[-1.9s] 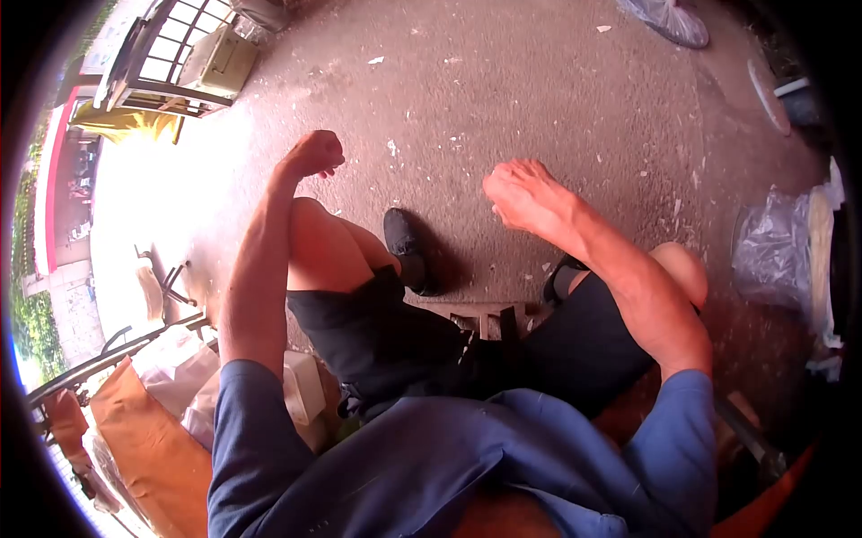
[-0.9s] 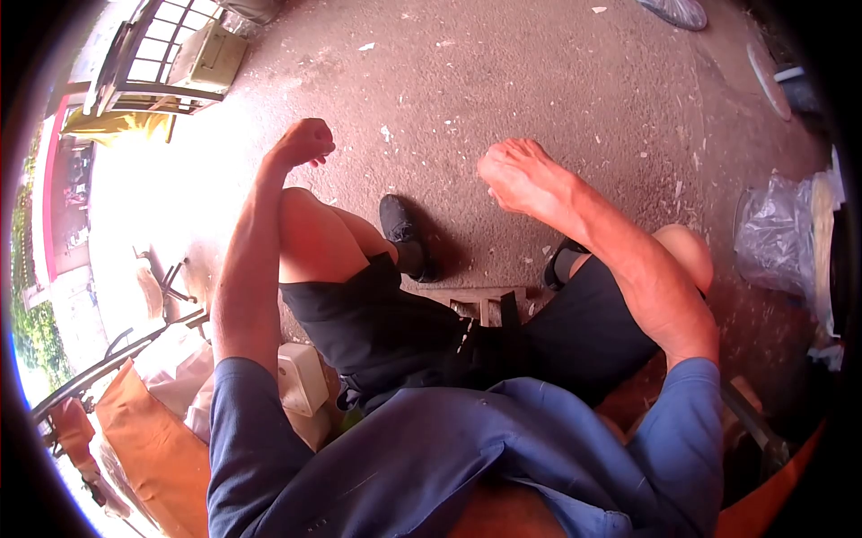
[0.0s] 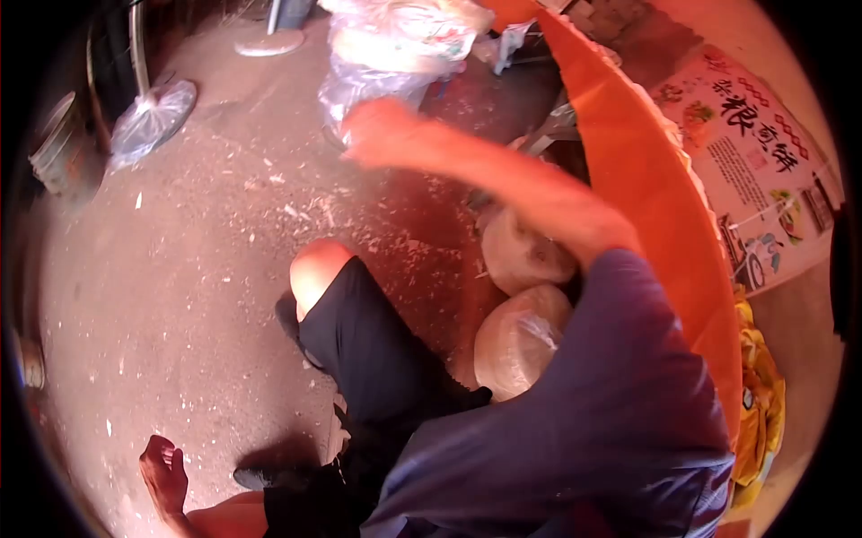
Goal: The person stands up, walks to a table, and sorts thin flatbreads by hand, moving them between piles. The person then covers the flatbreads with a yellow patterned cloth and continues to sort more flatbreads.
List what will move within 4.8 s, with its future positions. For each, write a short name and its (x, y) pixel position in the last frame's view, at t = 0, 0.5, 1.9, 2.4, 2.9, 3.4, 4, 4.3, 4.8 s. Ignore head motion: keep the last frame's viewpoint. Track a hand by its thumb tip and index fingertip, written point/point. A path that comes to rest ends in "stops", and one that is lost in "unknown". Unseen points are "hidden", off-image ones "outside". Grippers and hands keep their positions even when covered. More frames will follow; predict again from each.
thin round flatbread: hidden hidden hidden (631, 98) (631, 98) (634, 101) (643, 107) (659, 126) (657, 130)
left hand: (172, 450)/(169, 450) (194, 447)/(187, 438) (283, 134)/(275, 142) (377, 33)/(377, 43) outside/(527, 2) (587, 28)/(585, 30) (638, 64)/(636, 65) (643, 81)/(647, 83) (640, 95)/(651, 103)
right hand: (354, 156)/(362, 143) (639, 142)/(637, 135) (643, 156)/(662, 137) (655, 135)/(674, 131) (674, 106)/(677, 126) (672, 116)/(665, 139) (671, 113)/(671, 115) (687, 144)/(687, 152) (683, 147)/(690, 173)

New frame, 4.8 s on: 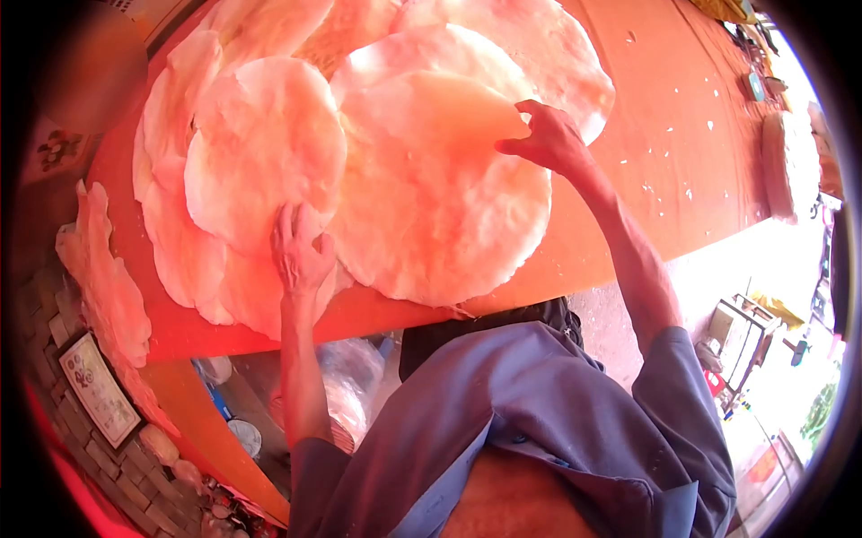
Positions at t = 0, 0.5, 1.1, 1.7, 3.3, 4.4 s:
thin round flatbread: (442, 186) (479, 158) (512, 154) (629, 120) (642, 131) (642, 131)
thin round flatbread: (265, 151) (268, 149) (387, 174) (381, 178) (294, 181) (260, 245)
thin round flatbread: (431, 51) (431, 51) (432, 46) (528, 90) (548, 95) (548, 95)
thin round flatbread: (545, 56) (545, 56) (545, 56) (545, 56) (462, 73) (782, 106)
left hand: (320, 233)/(304, 203) (296, 227)/(292, 211) (474, 240)/(460, 214) (348, 260)/(322, 242) (292, 277)/(291, 276) (193, 340)/(178, 303)
right hand: (503, 149)/(521, 109) (543, 95)/(555, 99) (531, 98)/(528, 92) (693, 104)/(703, 99) (491, 166)/(493, 134) unknown

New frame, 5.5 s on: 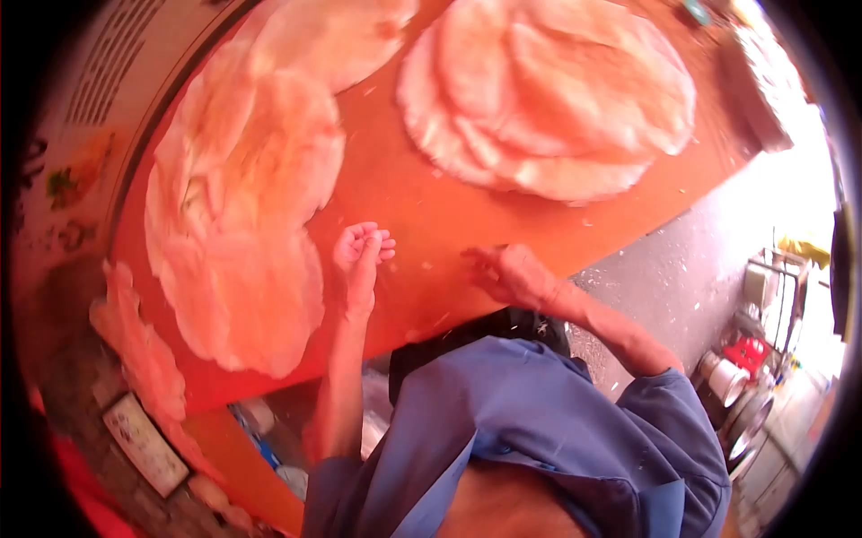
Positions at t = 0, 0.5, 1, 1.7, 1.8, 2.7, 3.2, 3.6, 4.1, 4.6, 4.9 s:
thin round flatbread: (249, 299) (249, 299) (249, 299) (249, 299) (249, 299) (262, 293) (281, 284) (431, 156) (591, 96) stops
thin round flatbread: (276, 148) (265, 189) (272, 175) (475, 95) (463, 102) (463, 102) (463, 102) hidden hidden hidden hidden
thin round flatbread: hidden (185, 307) (185, 307) (185, 307) (185, 307) (186, 311) (186, 302) (207, 283) (368, 257) (365, 259) (419, 136)
left hand: (376, 231)/(377, 227) (304, 351)/(277, 338) (314, 335)/(284, 318) (305, 329)/(281, 315) (302, 332)/(279, 317) (226, 339)/(211, 326) (216, 343)/(213, 334) (223, 329)/(224, 320) (386, 288)/(389, 279) (405, 325)/(390, 305) (354, 296)/(339, 281)
right hand: (472, 277)/(467, 256) (309, 192)/(327, 190) (302, 173)/(317, 174) (503, 100)/(519, 87) (363, 191)/(373, 177) (281, 285)/(287, 273) (310, 262)/(310, 241) (561, 95)/(550, 79) (640, 184)/(657, 178) (407, 218)/(421, 213) (498, 58)/(496, 55)

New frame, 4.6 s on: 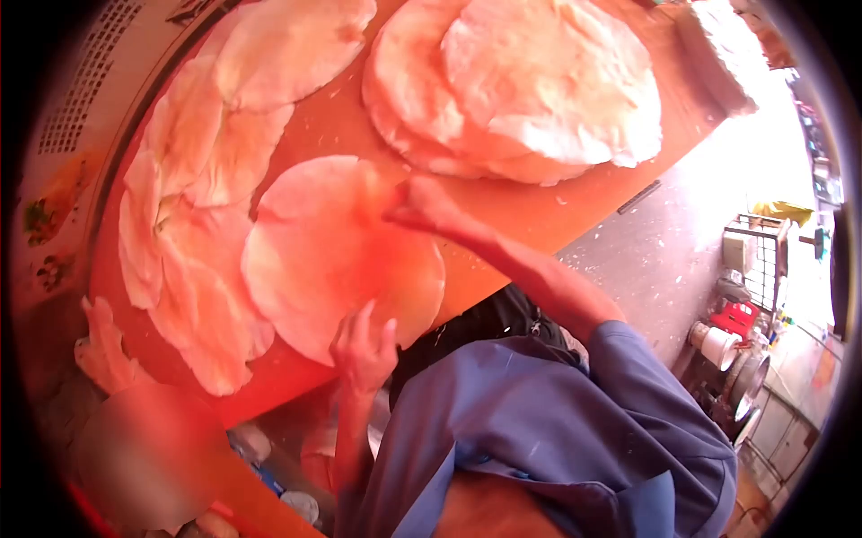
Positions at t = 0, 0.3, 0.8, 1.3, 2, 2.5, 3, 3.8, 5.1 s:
thin round flatbread: (343, 258) (390, 123) (522, 18) (500, 9) hidden hidden hidden hidden hidden
thin round flatbread: (294, 48) (294, 48) (294, 48) (292, 56) (481, 5) (492, 30) (492, 30) (492, 30) hidden
thin round flatbread: hidden hidden hidden hidden hidden (257, 101) (257, 101) (238, 132) (446, 96)
thin round flatbread: hidden hidden hidden hidden hidden (124, 270) (132, 239) (137, 217) outside
left hand: (393, 321)/(374, 302) (336, 297)/(320, 284) (311, 250)/(284, 237) (304, 251)/(279, 238) (304, 255)/(279, 243) (257, 274)/(245, 267) (165, 261)/(149, 252) (158, 258)/(147, 242) outside
right hand: (382, 213)/(396, 207) (464, 38)/(461, 36) (602, 59)/(616, 65) (348, 18)/(361, 29) outside (317, 242)/(316, 226) (314, 242)/(310, 228) (215, 102)/(223, 100) (501, 226)/(533, 208)

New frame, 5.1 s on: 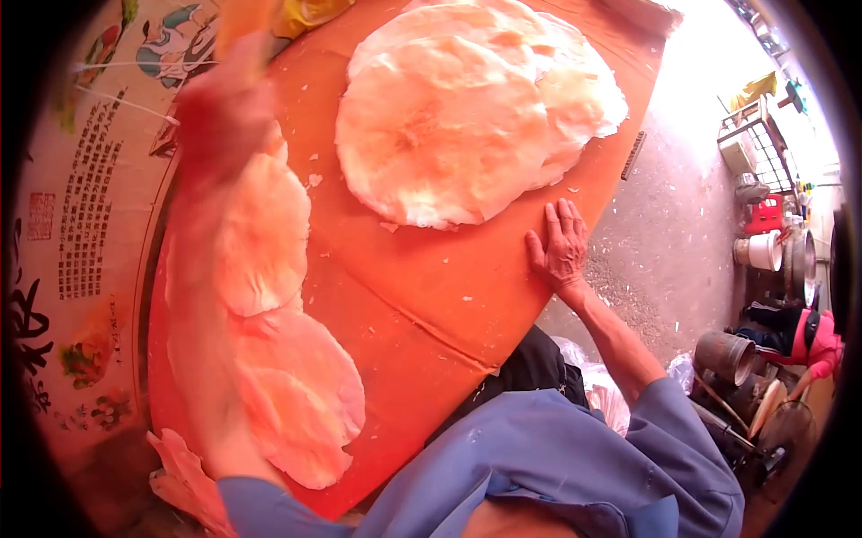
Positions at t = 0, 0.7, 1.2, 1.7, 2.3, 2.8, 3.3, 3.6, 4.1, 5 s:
thin round flatbread: (246, 24) (484, 93) (484, 93) (484, 93) (484, 93) (484, 93) (484, 93) (484, 93) hidden hidden
thin round flatbread: (263, 235) (263, 235) (246, 247) (246, 244) (314, 281) (375, 175) (370, 172) (370, 172) hidden hidden
thin round flatbread: hidden hidden hidden hidden (225, 247) (247, 256) (238, 254) (277, 306) (360, 205) (407, 168)
thin round flatbread: hidden hidden (303, 370) (303, 370) (303, 370) (303, 370) (303, 370) (303, 370) (303, 370) (277, 411)
left hand: (256, 90)/(262, 51) (333, 257)/(312, 240) (294, 288)/(282, 268) (285, 276)/(277, 266) (356, 346)/(354, 338) (233, 306)/(227, 312) (217, 289)/(218, 291) (286, 378)/(292, 371) (324, 412)/(299, 409) (349, 447)/(313, 439)
right hand: (534, 233)/(553, 205) (531, 231)/(545, 204) (530, 231)/(543, 204) (530, 231)/(543, 204) (406, 258)/(398, 260) (434, 93)/(431, 78) (439, 222)/(441, 219) (349, 248)/(352, 266) (380, 113)/(374, 94) (278, 386)/(288, 382)

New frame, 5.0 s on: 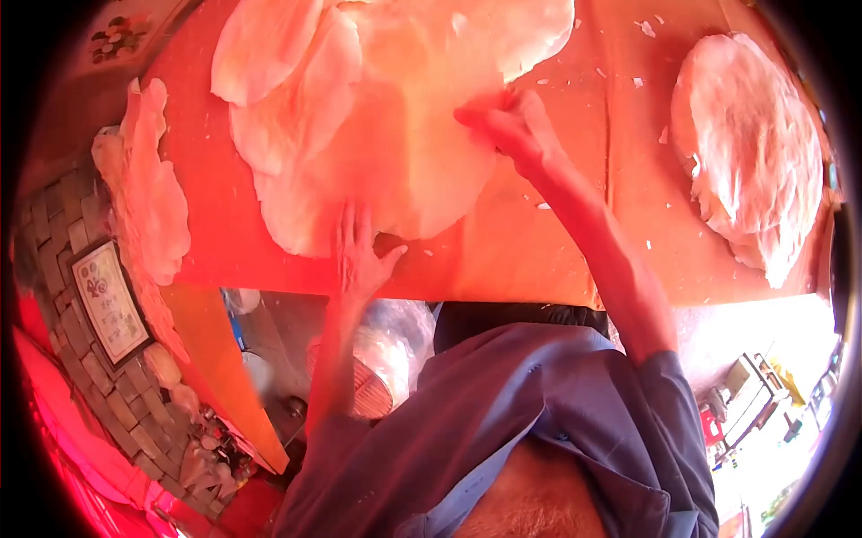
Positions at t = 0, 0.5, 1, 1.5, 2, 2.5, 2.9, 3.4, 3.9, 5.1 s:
thin round flatbread: (411, 134) (637, 124) (818, 177) (818, 177) hidden hidden hidden hidden hidden hidden
thin round flatbread: (307, 202) (335, 158) (563, 185) (753, 161) (769, 138) (769, 138) (769, 138) (769, 138) (769, 138) hidden
thin round flatbread: hidden (463, 26) (463, 26) (463, 26) (463, 26) (463, 26) (459, 29) (492, 56) (566, 67) (787, 218)
thin round flatbread: hidden outside outside outside outside outside outside outside outside (780, 91)
left hand: (394, 242)/(365, 199) (343, 219)/(342, 203) (572, 283)/(573, 270) (697, 356)/(714, 292) unknown
right hand: (469, 112)/(475, 121) (700, 138)/(691, 136) (758, 217)/(741, 218) (824, 231)/(818, 195) (763, 188)/(758, 183) (541, 79)/(536, 84) (505, 27)/(509, 44) (563, 77)/(570, 87) (648, 95)/(648, 99) (726, 279)/(744, 278)

